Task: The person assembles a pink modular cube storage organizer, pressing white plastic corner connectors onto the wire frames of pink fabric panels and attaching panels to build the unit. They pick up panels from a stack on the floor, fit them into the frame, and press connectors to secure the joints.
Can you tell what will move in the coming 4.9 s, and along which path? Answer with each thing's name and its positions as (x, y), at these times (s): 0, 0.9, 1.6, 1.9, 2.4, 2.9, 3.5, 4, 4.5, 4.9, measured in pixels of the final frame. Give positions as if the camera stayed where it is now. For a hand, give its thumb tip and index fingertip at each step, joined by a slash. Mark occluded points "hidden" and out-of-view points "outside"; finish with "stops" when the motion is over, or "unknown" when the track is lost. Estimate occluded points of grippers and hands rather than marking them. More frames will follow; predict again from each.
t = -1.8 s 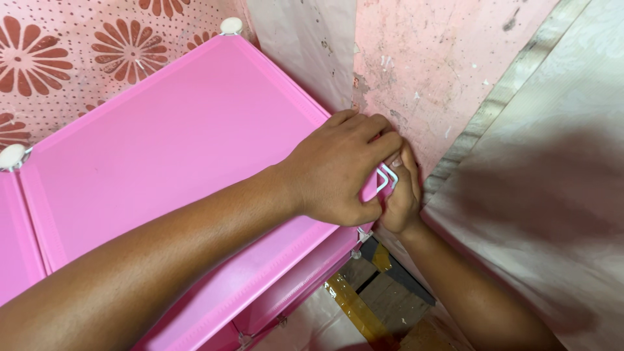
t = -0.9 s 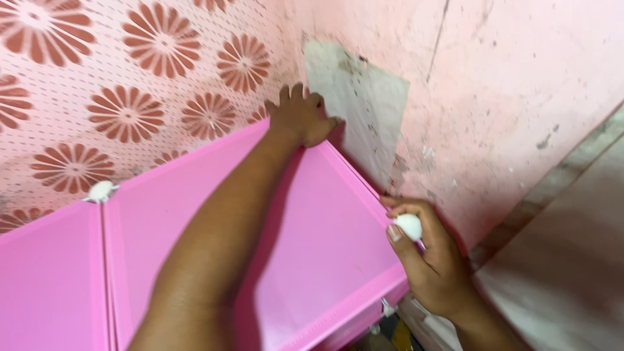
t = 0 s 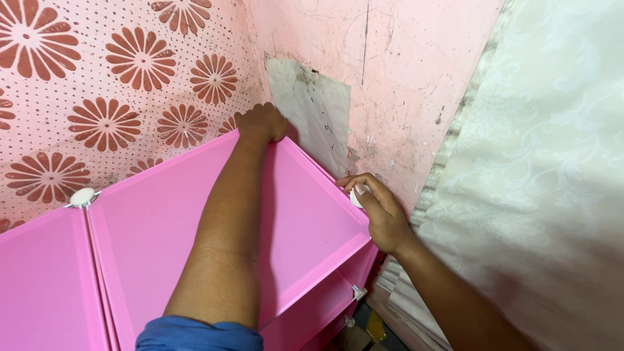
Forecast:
white plastic corner connector: (359, 195) (372, 188) (392, 221) (394, 226) (392, 226) (387, 224) (388, 226) (385, 229) (381, 227) (388, 231)
left hand: (282, 120)/(269, 117) (328, 140)/(326, 135) (355, 244)/(366, 206) (357, 245)/(368, 205) (357, 246)/(369, 203) (359, 249)/(371, 202) (366, 201)/(360, 200) (367, 195)/(365, 203) (372, 196)/(369, 207) (365, 198)/(360, 206)
right hand: (358, 185)/(346, 193) (381, 174)/(364, 177) (395, 224)/(390, 206) (399, 226)/(394, 208) (394, 228)/(393, 212) (392, 229)/(390, 212) (397, 202)/(388, 208) (403, 182)/(381, 196) (405, 181)/(382, 197) (411, 179)/(394, 193)

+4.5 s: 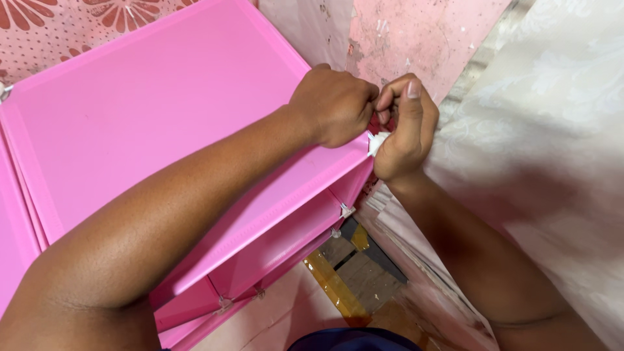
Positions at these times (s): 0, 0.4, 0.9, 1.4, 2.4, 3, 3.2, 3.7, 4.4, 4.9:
left hand: (372, 105)/(366, 119) (362, 107)/(356, 118) (380, 105)/(365, 112) (349, 88)/(359, 89) (242, 349)/(252, 324) outside outside outside outside outside
right hand: (417, 84)/(384, 107) (426, 82)/(399, 102) (421, 70)/(389, 92) (415, 85)/(392, 87) (286, 309)/(277, 300) outside outside outside outside outside

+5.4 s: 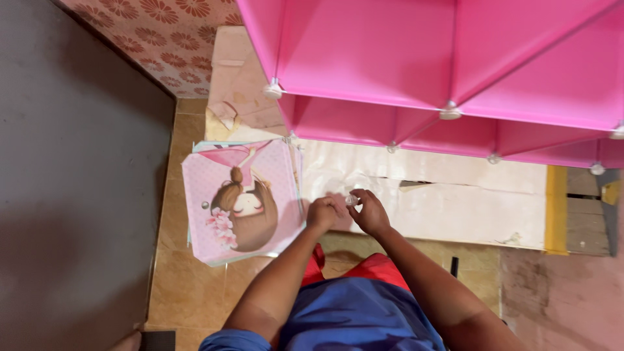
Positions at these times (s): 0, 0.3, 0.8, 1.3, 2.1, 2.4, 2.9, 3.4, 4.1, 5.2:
white plastic corner connector: (351, 200) (391, 206) (484, 214) (601, 199) outside outside outside outside outside outside
left hand: (337, 205)/(343, 205) (360, 209)/(365, 214) (437, 213)/(444, 221) (533, 192)/(547, 187) outside outside outside outside outside outside
right hand: (347, 205)/(351, 188) (385, 213)/(385, 196) (473, 223)/(482, 205) (587, 211)/(604, 188) outside outside outside outside outside outside

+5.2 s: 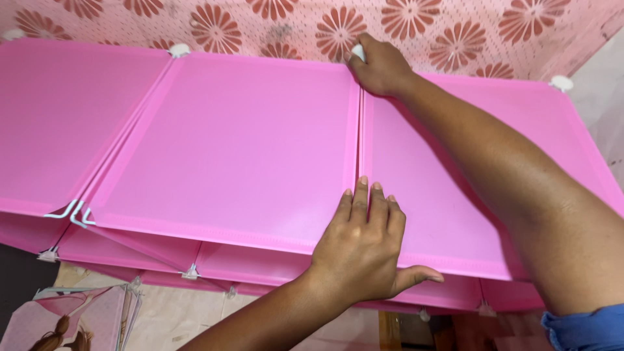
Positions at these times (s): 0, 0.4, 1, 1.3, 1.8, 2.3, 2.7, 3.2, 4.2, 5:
white plastic corner connector: (358, 52) (357, 50) (358, 48) (343, 70) (365, 265) (371, 264) (368, 266) (366, 260) stops
left hand: (440, 279)/(385, 203) (439, 272)/(385, 205) (435, 263)/(383, 205) (339, 253)/(358, 208) (340, 236)/(363, 214) (357, 264)/(367, 209) (359, 267)/(365, 211) (365, 276)/(365, 212) (337, 237)/(364, 213) (343, 227)/(365, 207)
right hand: (349, 57)/(358, 54) (345, 54)/(362, 57) (346, 51)/(363, 48) (334, 80)/(344, 64) (355, 279)/(364, 243) (359, 277)/(376, 255) (357, 275)/(373, 254) (352, 272)/(376, 255) (352, 272)/(366, 244) (360, 271)/(365, 246)

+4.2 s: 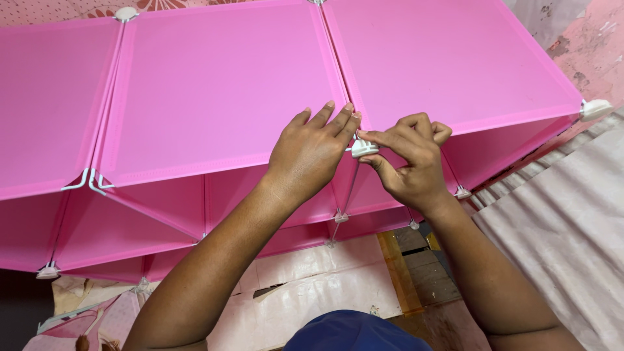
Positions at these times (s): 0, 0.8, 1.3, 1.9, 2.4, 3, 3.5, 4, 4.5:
left hand: (336, 141)/(354, 113) (338, 133)/(352, 110) (342, 138)/(351, 113) (366, 155)/(353, 139) (359, 156)/(354, 131) (355, 157)/(352, 131) (339, 141)/(347, 129) (344, 137)/(352, 124) (364, 155)/(345, 130)
right hand: (357, 162)/(363, 133) (363, 160)/(363, 136) (362, 159)/(363, 133) (377, 155)/(368, 130) (386, 132)/(373, 133) (363, 156)/(372, 128) (366, 150)/(361, 133) (364, 143)/(362, 126) (383, 136)/(370, 111)

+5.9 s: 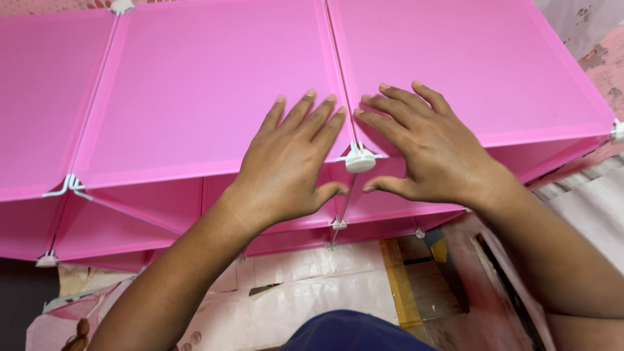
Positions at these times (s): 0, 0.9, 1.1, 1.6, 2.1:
left hand: (343, 190)/(339, 115) (338, 180)/(344, 122) (361, 183)/(345, 144) (352, 173)/(341, 151) (335, 188)/(339, 153)
right hand: (370, 184)/(365, 110) (378, 171)/(363, 121) (362, 174)/(359, 134) (356, 164)/(357, 135) (351, 201)/(365, 167)

